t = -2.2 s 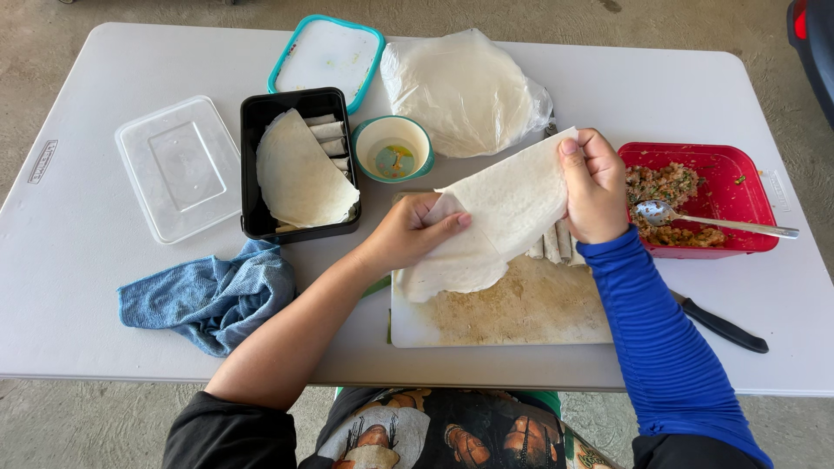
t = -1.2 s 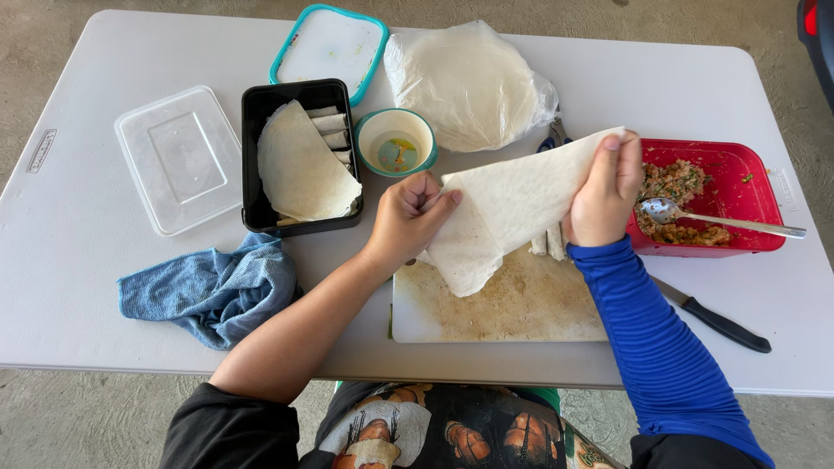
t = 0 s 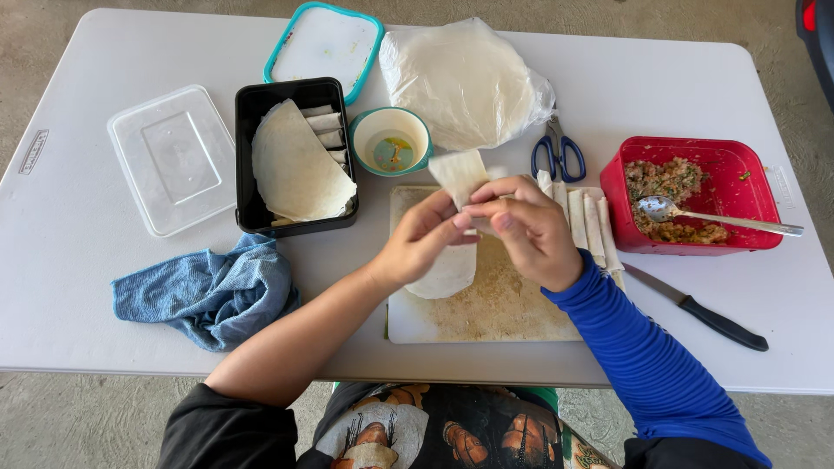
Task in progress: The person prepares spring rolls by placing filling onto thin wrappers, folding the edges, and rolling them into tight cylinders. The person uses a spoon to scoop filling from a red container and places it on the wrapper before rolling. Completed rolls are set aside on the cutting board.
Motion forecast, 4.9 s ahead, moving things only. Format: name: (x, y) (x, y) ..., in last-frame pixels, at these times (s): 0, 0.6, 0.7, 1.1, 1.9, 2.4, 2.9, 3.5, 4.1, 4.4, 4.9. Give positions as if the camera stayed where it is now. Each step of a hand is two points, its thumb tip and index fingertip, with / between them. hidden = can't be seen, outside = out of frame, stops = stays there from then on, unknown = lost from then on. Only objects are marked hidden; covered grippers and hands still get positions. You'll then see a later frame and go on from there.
thin spring roll wrapper piece: (461, 180) (460, 190) (458, 194) (454, 190) (458, 194) (456, 195) (469, 227) (469, 223) (478, 193) (514, 174) (461, 199)
thin spring roll wrapper piece: (464, 180) (463, 191) (460, 196) (456, 191) (462, 195) (460, 196) (472, 228) (472, 224) (481, 194) (519, 174) (465, 200)
left hand: (465, 217)/(482, 193) (442, 198)/(454, 184) (439, 190)/(455, 179) (436, 186)/(451, 186) (445, 204)/(464, 198) (444, 200)/(465, 195) (458, 222)/(466, 220) (456, 213)/(459, 205) (455, 205)/(454, 194) (455, 209)/(461, 202) (448, 205)/(456, 192)
right hand: (497, 220)/(480, 212) (463, 230)/(468, 193) (461, 233)/(467, 194) (469, 226)/(473, 192) (487, 197)/(485, 185) (483, 198)/(482, 187) (478, 213)/(476, 207) (483, 203)/(483, 197) (491, 196)/(483, 188) (563, 143)/(558, 136) (486, 195)/(525, 166)

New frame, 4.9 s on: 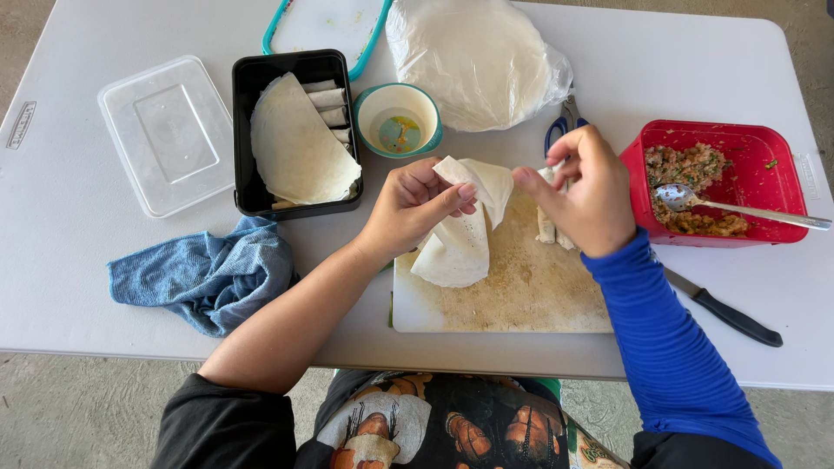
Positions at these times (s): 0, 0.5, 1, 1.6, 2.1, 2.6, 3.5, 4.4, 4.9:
thin spring roll wrapper piece: (480, 185) (487, 214) (476, 227) (477, 233) (477, 232) (481, 244) (479, 243) (487, 183) (483, 187)
thin spring roll wrapper piece: (483, 186) (490, 215) (479, 229) (481, 234) (480, 234) (483, 245) (483, 244) (497, 179) (493, 184)
left hand: (466, 191)/(473, 177) (467, 191)/(462, 165) (475, 202)/(478, 196) (480, 210)/(482, 199) (479, 204)/(470, 182) (474, 212)/(473, 220) (468, 214)/(464, 215) (463, 184)/(456, 199) (461, 189)/(464, 191)
right hand: (507, 181)/(550, 150) (507, 193)/(500, 195) (509, 200)/(500, 204) (507, 207)/(500, 206) (505, 201)/(502, 208) (493, 214)/(492, 217) (496, 197)/(499, 196) (530, 166)/(526, 167) (506, 177)/(501, 169)

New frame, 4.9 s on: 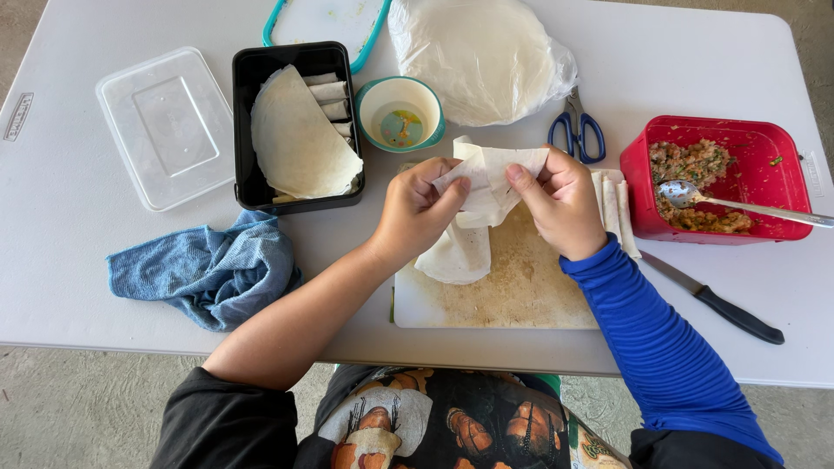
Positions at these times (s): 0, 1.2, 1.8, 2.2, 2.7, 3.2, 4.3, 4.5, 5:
thin spring roll wrapper piece: (487, 180) (478, 177) (486, 203) (486, 205) (483, 201) (484, 205) (486, 205) (488, 203) (481, 200)
thin spring roll wrapper piece: (498, 177) (485, 177) (490, 209) stops
left hand: (466, 182)/(469, 184) (472, 184)/(468, 180) (483, 201)/(488, 183) (480, 210)/(490, 183) (477, 219)/(486, 192) (477, 221)/(486, 192) (472, 215)/(483, 183) (474, 214)/(487, 182) (488, 213)/(481, 189)
right hand: (512, 170)/(507, 162) (498, 192)/(510, 176) (498, 197)/(501, 174) (501, 193)/(505, 178) (502, 200)/(499, 183) (502, 193)/(504, 184) (494, 194)/(502, 177) (503, 185)/(510, 180) (502, 195)/(510, 187)

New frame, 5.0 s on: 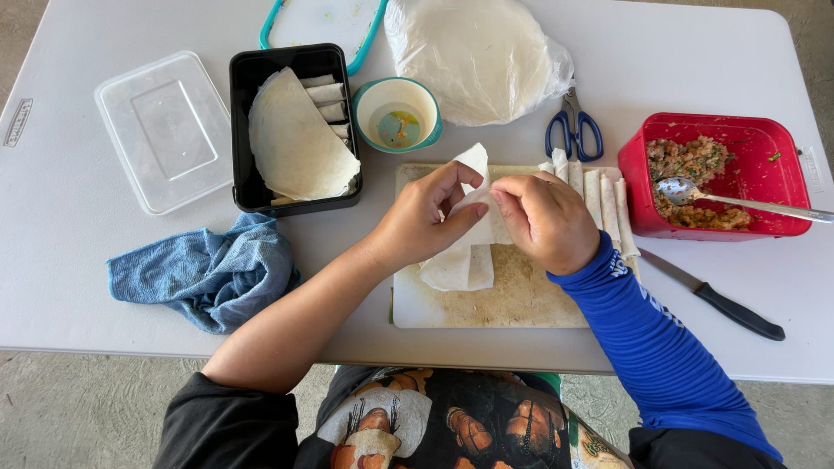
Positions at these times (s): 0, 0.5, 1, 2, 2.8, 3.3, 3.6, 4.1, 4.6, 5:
thin spring roll wrapper piece: (477, 198) (482, 202) (478, 196) (475, 186) (464, 177) (457, 171) (459, 164) (465, 160) (458, 159) (465, 161)
thin spring roll wrapper piece: (483, 206) (494, 201) (491, 198) (496, 182) (490, 175) (488, 181) (490, 177) (502, 163) (483, 168) (484, 166)
left hand: (484, 212)/(476, 187) (473, 211)/(472, 188) (491, 229)/(482, 194) (489, 221)/(492, 216) (477, 198)/(487, 200) (462, 197)/(469, 199) (455, 191)/(465, 193) (473, 200)/(478, 212) (472, 198)/(484, 206) (485, 204)/(484, 218)
right hand: (497, 194)/(505, 185) (482, 214)/(501, 194) (490, 196)/(498, 193) (515, 183)/(497, 170) (492, 212)/(485, 182) (497, 188)/(492, 202) (502, 190)/(493, 192) (511, 176)/(510, 165) (494, 200)/(479, 186) (486, 206)/(479, 202)

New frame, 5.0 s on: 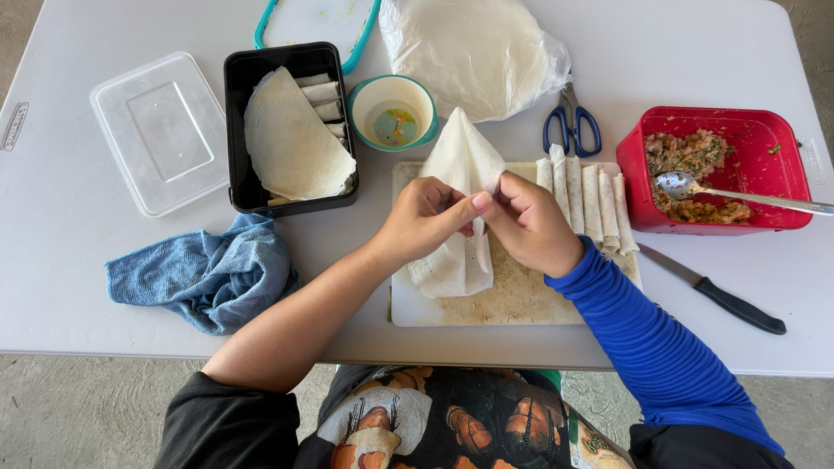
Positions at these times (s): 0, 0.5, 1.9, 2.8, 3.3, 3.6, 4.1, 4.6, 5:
thin spring roll wrapper piece: (459, 156) (450, 153) (451, 170) (449, 167) (451, 169) (448, 168) (445, 169) (444, 173) (446, 181)
thin spring roll wrapper piece: (478, 162) (476, 169) (473, 179) (467, 171) (473, 173) (470, 171) (467, 171) (470, 179) (474, 188)
left hand: (480, 199)/(480, 214) (468, 190)/(478, 197) (457, 199)/(454, 214) (473, 193)/(452, 222) (469, 197)/(437, 221) (480, 201)/(475, 216) (462, 208)/(444, 218) (451, 205)/(448, 217) (466, 182)/(470, 200)
right hand: (481, 201)/(474, 198) (485, 189)/(492, 193) (488, 190)/(502, 199) (471, 203)/(483, 205) (491, 193)/(503, 193) (488, 187)/(500, 171) (487, 186)/(500, 159) (494, 188)/(503, 150) (497, 186)/(492, 160)

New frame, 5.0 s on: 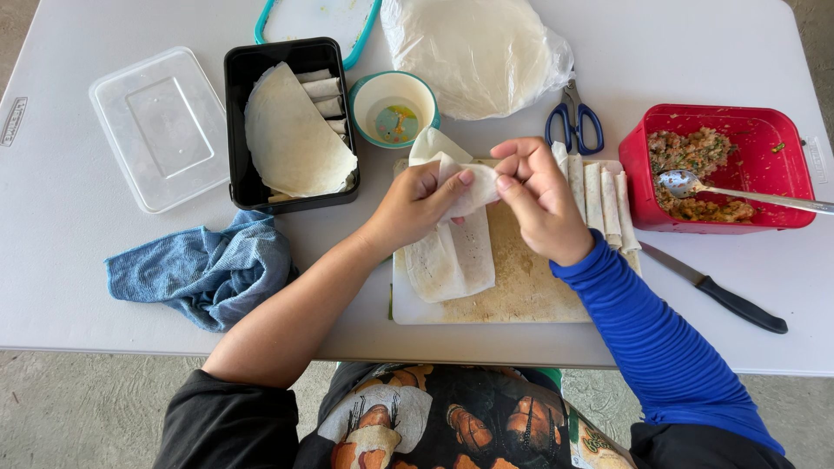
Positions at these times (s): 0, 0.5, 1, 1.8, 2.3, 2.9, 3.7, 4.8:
thin spring roll wrapper piece: (450, 176) (448, 185) (434, 183) (397, 170) (389, 173) (384, 172) (353, 174) (310, 162)
thin spring roll wrapper piece: (477, 184) (497, 169) (508, 172) (526, 154) (537, 153) (557, 147) (582, 159) hidden
left hand: (469, 177)/(473, 196) (446, 182)/(451, 198) (413, 182)/(414, 191) (353, 158)/(396, 145) (341, 157)/(381, 145) (322, 151)/(353, 149) (303, 142)/(338, 130) (401, 193)/(366, 156)
right hand: (501, 182)/(496, 155) (542, 164)/(540, 131) (568, 153)/(563, 126) (595, 142)/(593, 117) (609, 137)/(611, 114) (635, 132)/(639, 111) (652, 127)/(657, 108) unknown

